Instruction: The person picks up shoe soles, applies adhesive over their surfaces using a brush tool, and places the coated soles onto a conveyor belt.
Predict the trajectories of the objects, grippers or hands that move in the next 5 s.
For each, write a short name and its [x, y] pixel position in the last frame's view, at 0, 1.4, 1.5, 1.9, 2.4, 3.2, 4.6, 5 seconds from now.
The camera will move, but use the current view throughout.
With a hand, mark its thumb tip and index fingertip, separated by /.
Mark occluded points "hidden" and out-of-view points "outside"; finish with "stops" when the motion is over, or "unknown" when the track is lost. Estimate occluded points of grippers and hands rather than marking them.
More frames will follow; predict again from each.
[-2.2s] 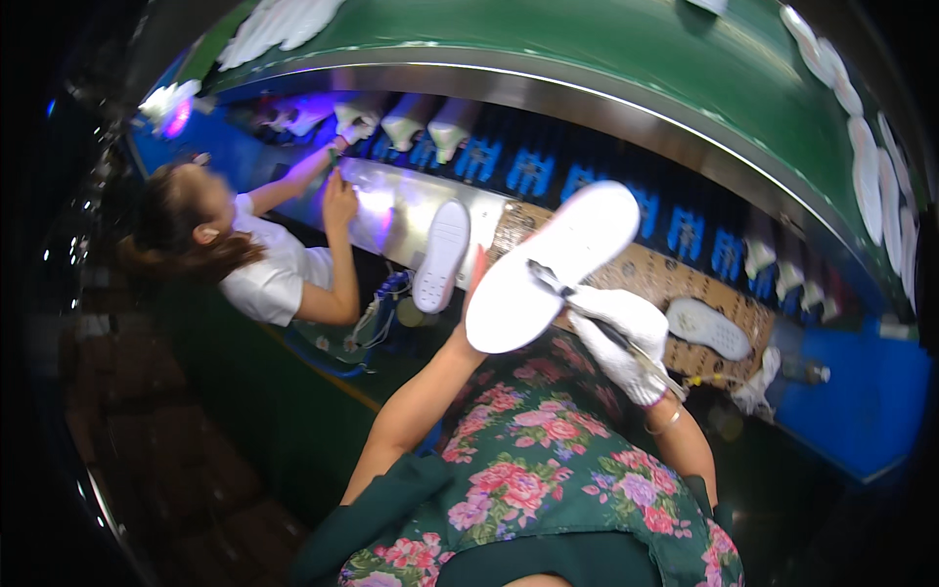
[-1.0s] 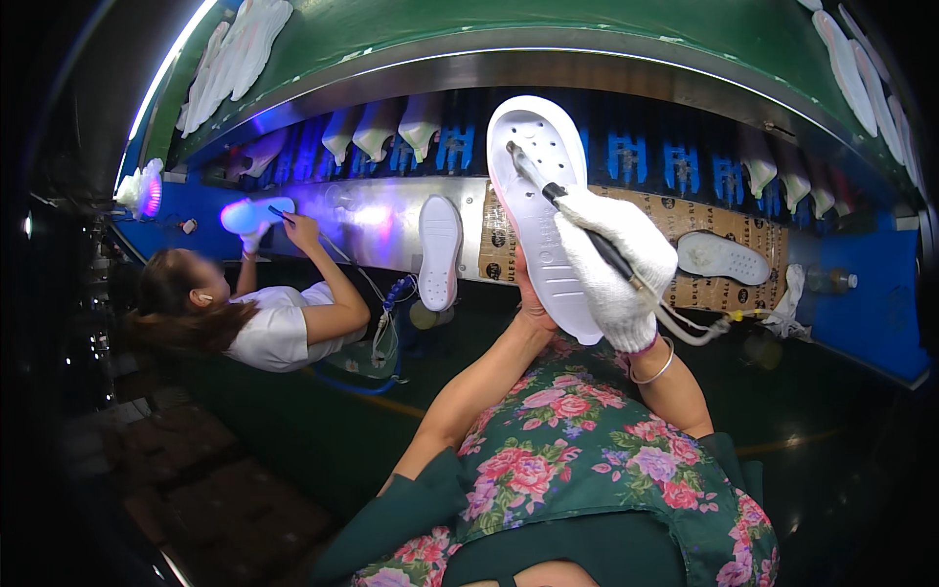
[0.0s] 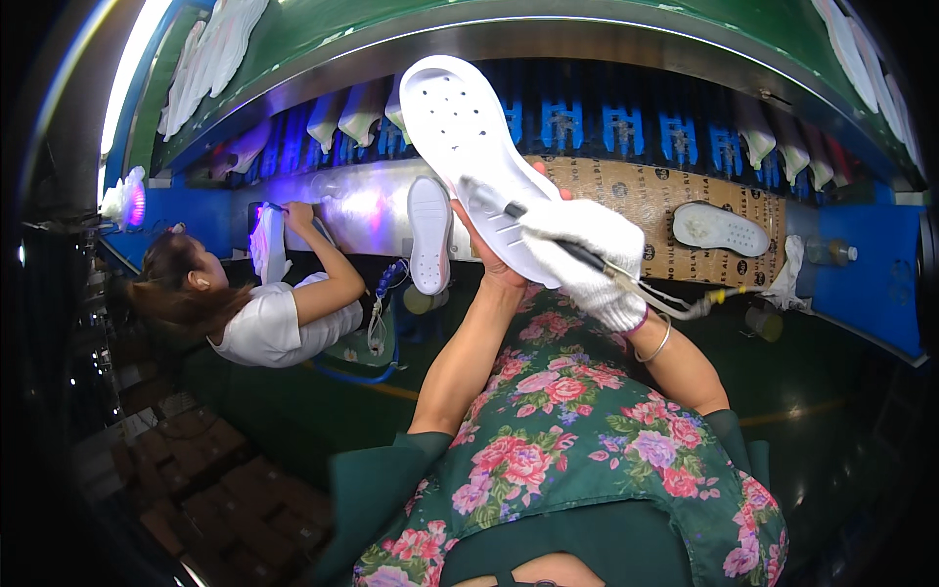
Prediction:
white shoe sole: [481, 170] [532, 145] [550, 151] [557, 151] [520, 141] [470, 186] outside outside
glue brush with feed tube: [528, 220] [512, 262] [517, 246] [513, 256] [502, 275] [561, 252] [585, 223] [568, 232]
left hand: [445, 203]/[518, 159] [427, 161]/[525, 151] [445, 146]/[527, 145] [452, 134]/[534, 138] [440, 139]/[522, 132] [419, 203]/[496, 185] [322, 46]/[383, 15] [380, 7]/outside
right hand: [533, 254]/[526, 224] [531, 293]/[515, 276] [535, 279]/[516, 261] [532, 293]/[509, 281] [527, 283]/[516, 264] [581, 261]/[571, 246] [603, 224]/[600, 212] [586, 230]/[582, 220]

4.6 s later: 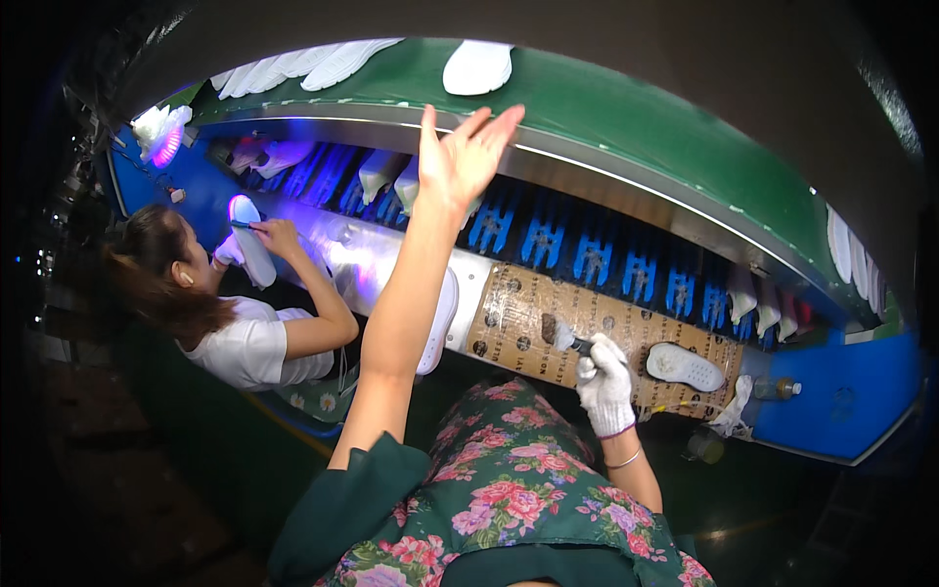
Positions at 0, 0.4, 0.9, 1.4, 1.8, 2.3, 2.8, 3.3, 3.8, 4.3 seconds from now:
white shoe sole: [349, 62] [349, 62] [356, 63] [386, 324] [519, 384] [548, 352] [540, 358] [517, 330] [488, 305] [482, 290]
glue brush with feed tube: [581, 345] [564, 348] [565, 349] [588, 324] [552, 348] [588, 327] [566, 334] [538, 329] [505, 374] [501, 377]
left hand: [427, 107]/[484, 105] [482, 95]/[448, 54] [345, 104]/[327, 103] [303, 269]/[307, 250] [484, 319]/[533, 330] [488, 319]/[576, 341] [495, 328]/[568, 342] [468, 304]/[531, 296] [436, 291]/[532, 313] [424, 276]/[515, 299]
right hand: [596, 348]/[596, 338] [580, 350]/[578, 341] [580, 350]/[579, 339] [599, 334]/[599, 315] [566, 364]/[568, 340] [593, 351]/[596, 332] [574, 356]/[576, 341] [544, 363]/[539, 346] [519, 397]/[510, 379] [507, 400]/[499, 393]

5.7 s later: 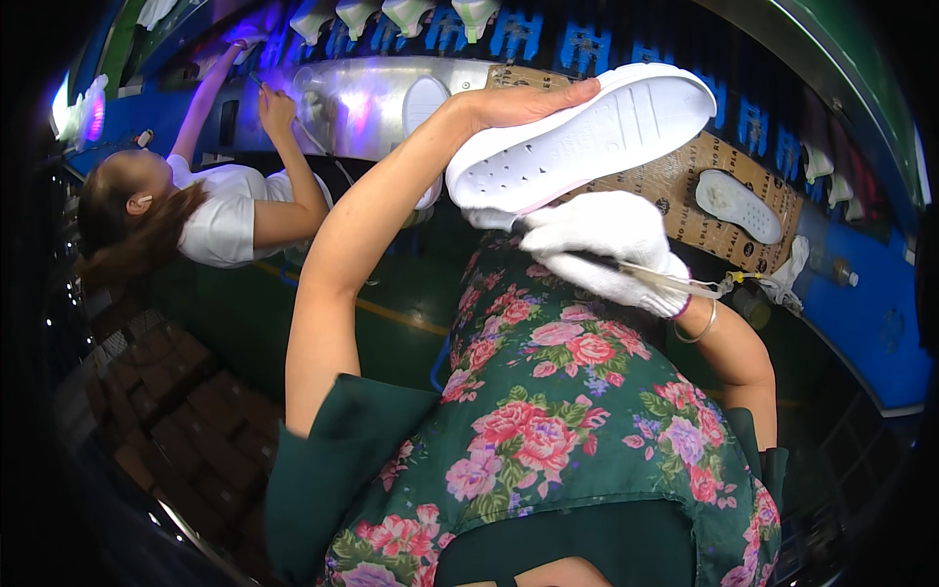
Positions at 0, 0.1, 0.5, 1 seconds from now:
white shoe sole: [584, 144] [584, 143] [578, 140] [572, 126]
glue brush with feed tube: [528, 229] [539, 198] [547, 187] [537, 208]
left hand: [608, 83]/[604, 123] [615, 88]/[601, 122] [626, 105]/[587, 110] [615, 88]/[581, 92]
right hand: [552, 255]/[535, 242] [556, 238]/[538, 224] [562, 231]/[547, 208] [549, 251]/[531, 231]

